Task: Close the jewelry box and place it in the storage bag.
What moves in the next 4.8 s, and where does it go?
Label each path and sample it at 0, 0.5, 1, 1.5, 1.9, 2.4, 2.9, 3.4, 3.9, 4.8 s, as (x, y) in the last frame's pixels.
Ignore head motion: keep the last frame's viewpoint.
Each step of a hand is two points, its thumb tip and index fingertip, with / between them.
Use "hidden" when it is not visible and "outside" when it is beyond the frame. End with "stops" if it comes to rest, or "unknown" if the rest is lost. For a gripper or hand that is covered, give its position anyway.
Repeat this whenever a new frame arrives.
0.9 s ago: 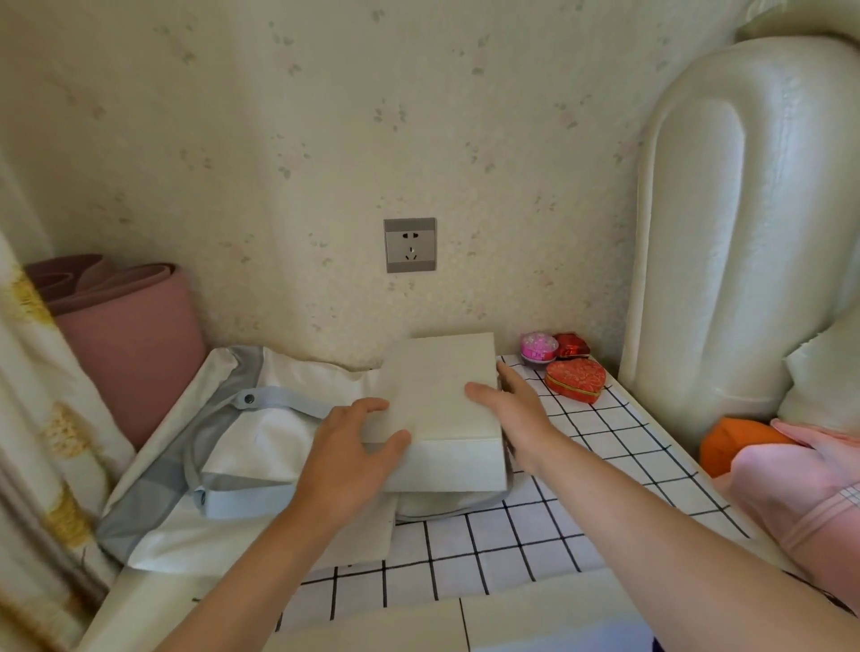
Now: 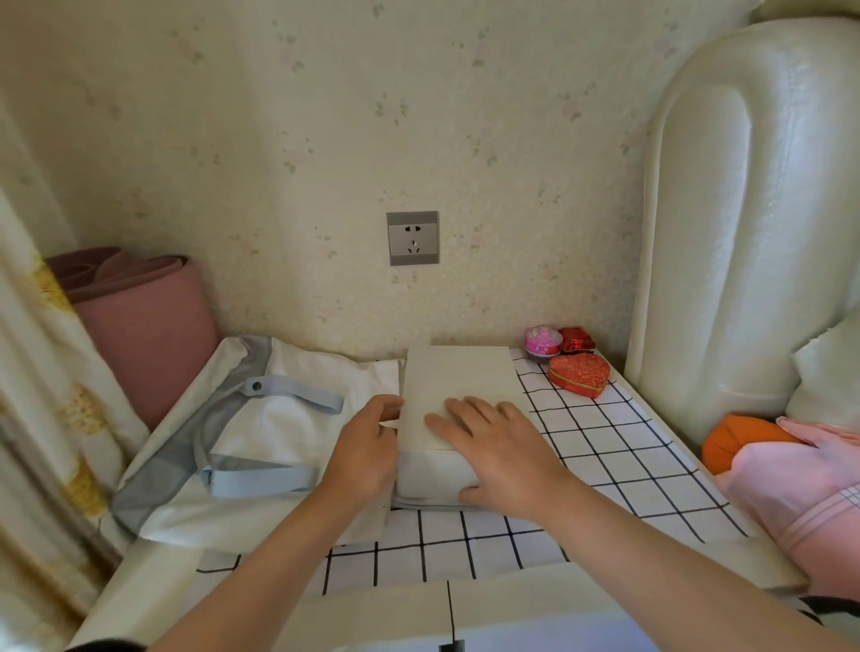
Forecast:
white jewelry box: (457, 414) (456, 417) (462, 419) (456, 417) (433, 406) (415, 395) (402, 413) (405, 406) (419, 389) (394, 444)
white and gray storage bag: (262, 441) (264, 445) (258, 440) (267, 438) (259, 436) (248, 436) (240, 435) (242, 439) (247, 439) (249, 445)
left hand: (382, 429)/(403, 403) (391, 486)/(393, 465) (403, 406)/(390, 426) (421, 427)/(402, 436) (341, 436)/(358, 394) (328, 461)/(339, 383) (304, 434)/(330, 370) (331, 472)/(325, 407) (366, 518)/(312, 397) (346, 405)/(334, 361)
right hand: (468, 502)/(437, 418) (456, 508)/(430, 425) (503, 399)/(522, 391) (482, 396)/(488, 407) (466, 394)/(465, 391) (441, 376)/(454, 380) (411, 406)/(449, 408) (424, 380)/(438, 389) (444, 353)/(456, 366) (418, 412)/(451, 415)

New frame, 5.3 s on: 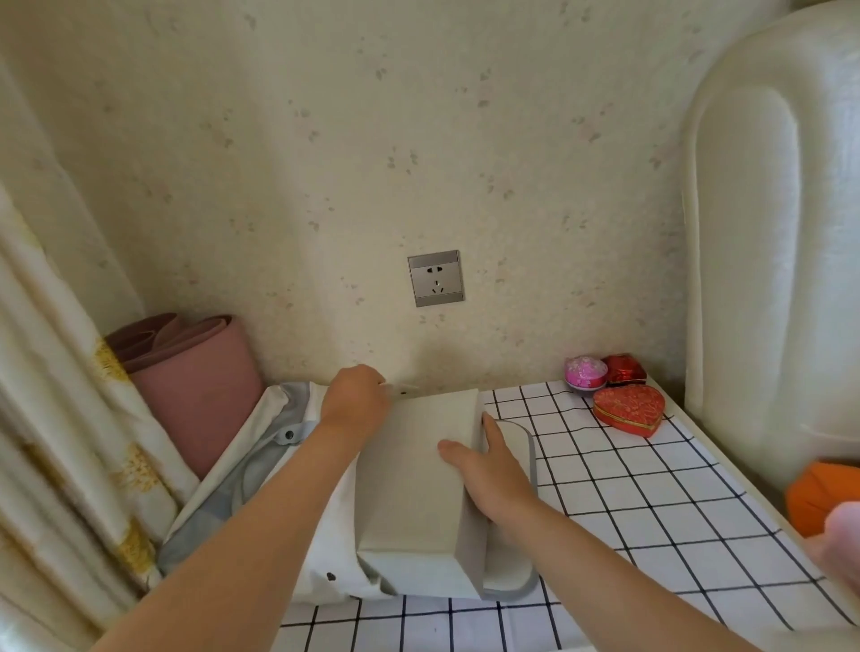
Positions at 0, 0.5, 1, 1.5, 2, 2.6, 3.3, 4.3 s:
white jewelry box: (421, 487) (393, 459) (377, 460) hidden hidden hidden hidden hidden
white and gray storage bag: (289, 491) (295, 484) (271, 497) (280, 494) (298, 502) (322, 494) (293, 501) (288, 506)
left hand: (373, 389)/(372, 403) (337, 443)/(339, 406) (311, 424)/(296, 444) (340, 431)/(302, 464) (370, 453)/(384, 433) (389, 482)/(387, 421) (364, 460)/(360, 447) (359, 464)/(355, 441)
right hand: (435, 440)/(474, 410) (418, 411)/(466, 396) (386, 417)/(442, 399) (337, 428)/(386, 408) (399, 481)/(397, 498) (514, 510)/(526, 485) (390, 467)/(398, 474) (382, 465)/(389, 485)

